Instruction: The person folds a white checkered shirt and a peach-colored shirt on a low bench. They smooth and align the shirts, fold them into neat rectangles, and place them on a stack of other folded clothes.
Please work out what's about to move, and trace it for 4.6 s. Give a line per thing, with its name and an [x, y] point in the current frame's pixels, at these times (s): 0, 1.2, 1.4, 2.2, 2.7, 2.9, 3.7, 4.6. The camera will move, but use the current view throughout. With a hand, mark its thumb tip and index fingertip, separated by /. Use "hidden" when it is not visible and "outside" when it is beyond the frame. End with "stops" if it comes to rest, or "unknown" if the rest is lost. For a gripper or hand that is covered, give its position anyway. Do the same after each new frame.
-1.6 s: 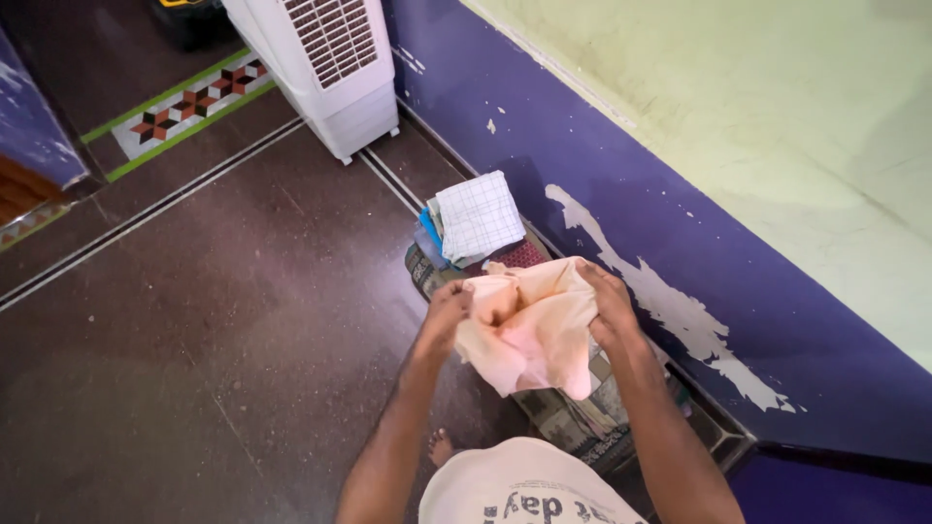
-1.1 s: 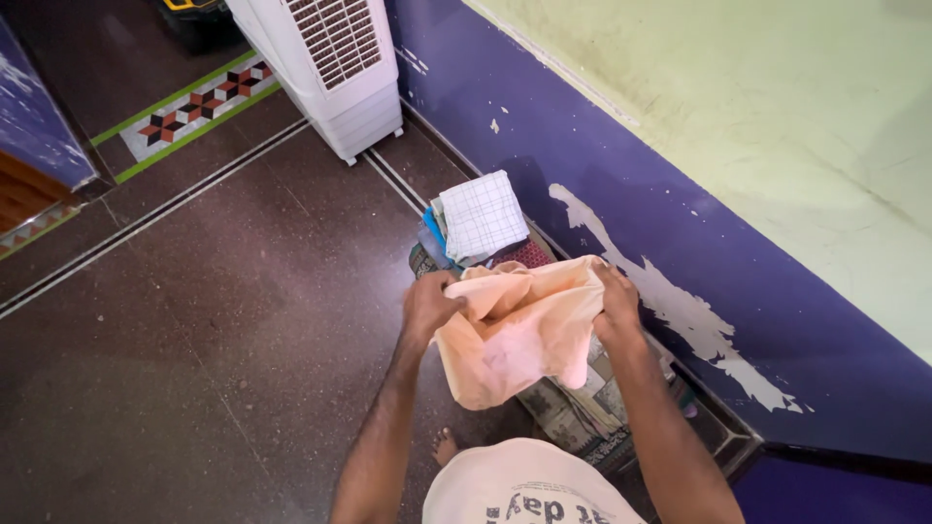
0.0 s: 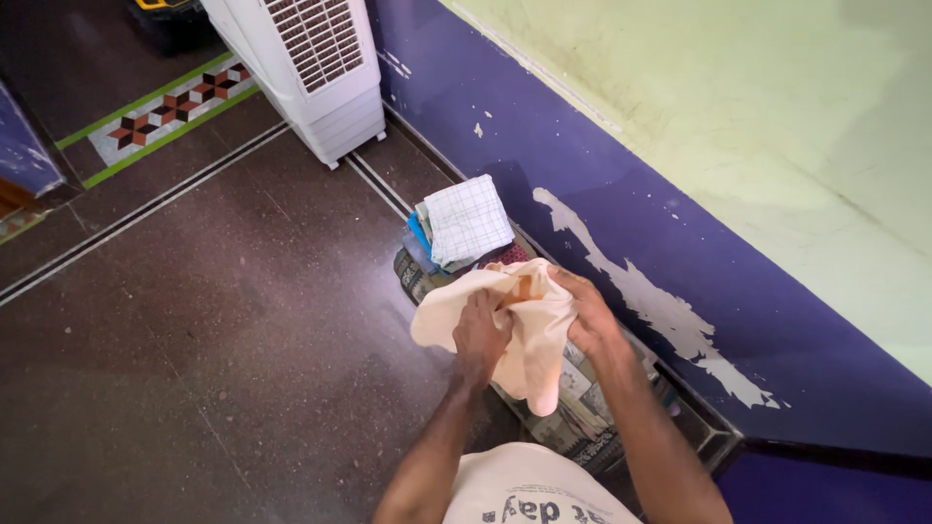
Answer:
peach-colored shirt: [521, 327] [523, 353] stops
left hand: [509, 314]/[486, 291] [502, 315]/[501, 306] [506, 311]/[509, 304] [506, 315]/[500, 298] [508, 314]/[502, 286] [508, 314]/[506, 296] [505, 302]/[499, 299] [496, 302]/[493, 298]
right hand: [552, 271]/[534, 270] [535, 300]/[527, 298] [526, 300]/[522, 296] [515, 312]/[510, 301] [517, 311]/[513, 301] [516, 309]/[512, 301] [511, 302]/[511, 294] [507, 304]/[503, 298]

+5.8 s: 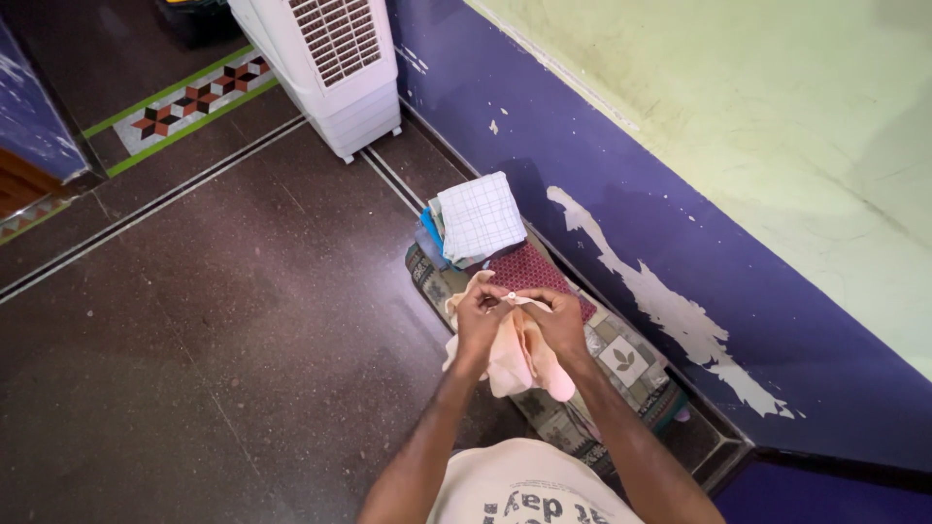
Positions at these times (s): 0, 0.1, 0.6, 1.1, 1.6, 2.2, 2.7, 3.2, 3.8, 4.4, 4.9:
peach-colored shirt: [518, 346] [518, 347] [520, 343] [505, 342] [496, 345] [512, 351] [513, 358] [512, 358] [512, 352] [516, 360] [511, 352]
left hand: [511, 298]/[501, 293] [515, 299]/[503, 291] [495, 306]/[494, 299] [457, 281]/[458, 266] [465, 311]/[472, 302] [488, 318]/[491, 309] [507, 320]/[507, 314] [509, 319]/[513, 300] [502, 305]/[501, 301] [503, 304]/[499, 303] [497, 304]/[498, 293]
right hand: [521, 302]/[517, 294] [524, 299]/[520, 292] [525, 296]/[521, 286] [525, 297]/[528, 292] [536, 304]/[530, 307] [529, 305]/[531, 285] [516, 313]/[529, 281] [513, 312]/[526, 279] [514, 307]/[528, 277] [511, 308]/[522, 295] [510, 310]/[518, 293]

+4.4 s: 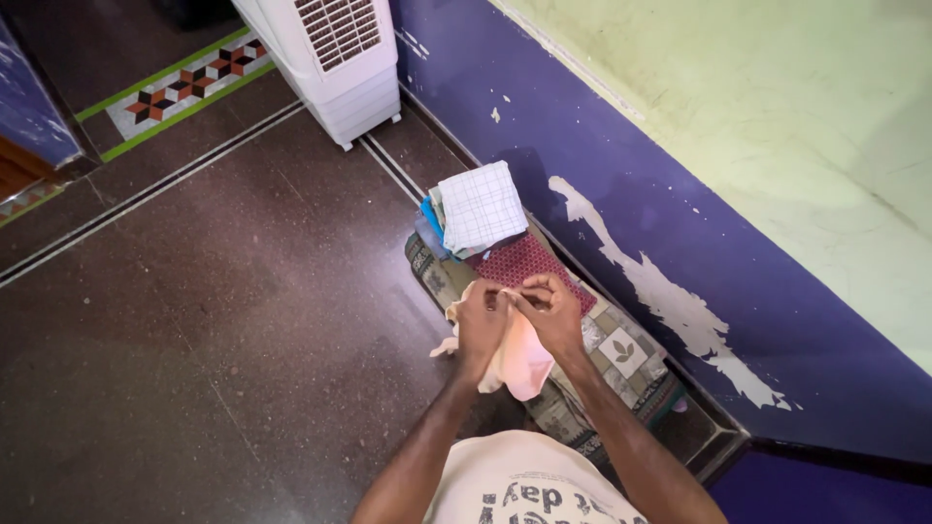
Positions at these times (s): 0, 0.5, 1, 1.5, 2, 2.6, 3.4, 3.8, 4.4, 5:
peach-colored shirt: [518, 349] [513, 342] [513, 336] [505, 341] [497, 340] [511, 340] [512, 333] [514, 337] [517, 343] [520, 347]
left hand: [505, 293]/[501, 292] [499, 292]/[500, 282] [507, 303]/[497, 277] [474, 289]/[479, 274] [455, 282]/[459, 268] [460, 285]/[460, 276] [497, 295]/[500, 283] [505, 298]/[506, 287] [509, 298]/[507, 290] [512, 296]/[511, 293]
right hand: [514, 297]/[525, 284] [513, 299]/[521, 282] [523, 293]/[522, 292] [518, 307]/[527, 307] [526, 310]/[536, 309] [539, 298]/[538, 303] [524, 288]/[520, 284] [519, 295]/[513, 286] stops

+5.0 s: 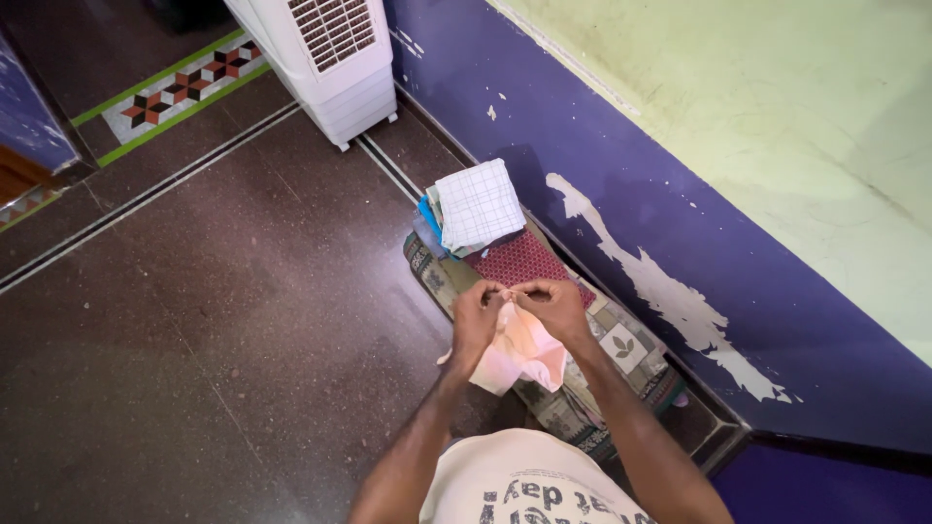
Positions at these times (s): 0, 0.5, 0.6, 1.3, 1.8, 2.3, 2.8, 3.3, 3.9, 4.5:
peach-colored shirt: [518, 345] [519, 333] [520, 334] [529, 335] [527, 318] [539, 328] [558, 304] [600, 213] [595, 301] [584, 310]
left hand: [510, 294]/[508, 292] [509, 289]/[512, 282] [507, 287]/[511, 282] [522, 299]/[516, 277] [473, 275]/[477, 265] [436, 278]/[432, 280] [443, 280]/[443, 269] [483, 278]/[483, 265] [577, 383]/[569, 378] [589, 382]/[584, 380]
right hand: [515, 297]/[513, 289] [523, 293]/[521, 285] [521, 296]/[518, 285] [539, 292]/[537, 285] [589, 303]/[590, 294] [620, 331]/[612, 314] [677, 264]/[673, 259] [721, 157]/[714, 141] [707, 316]/[700, 307] [696, 325]/[695, 327]

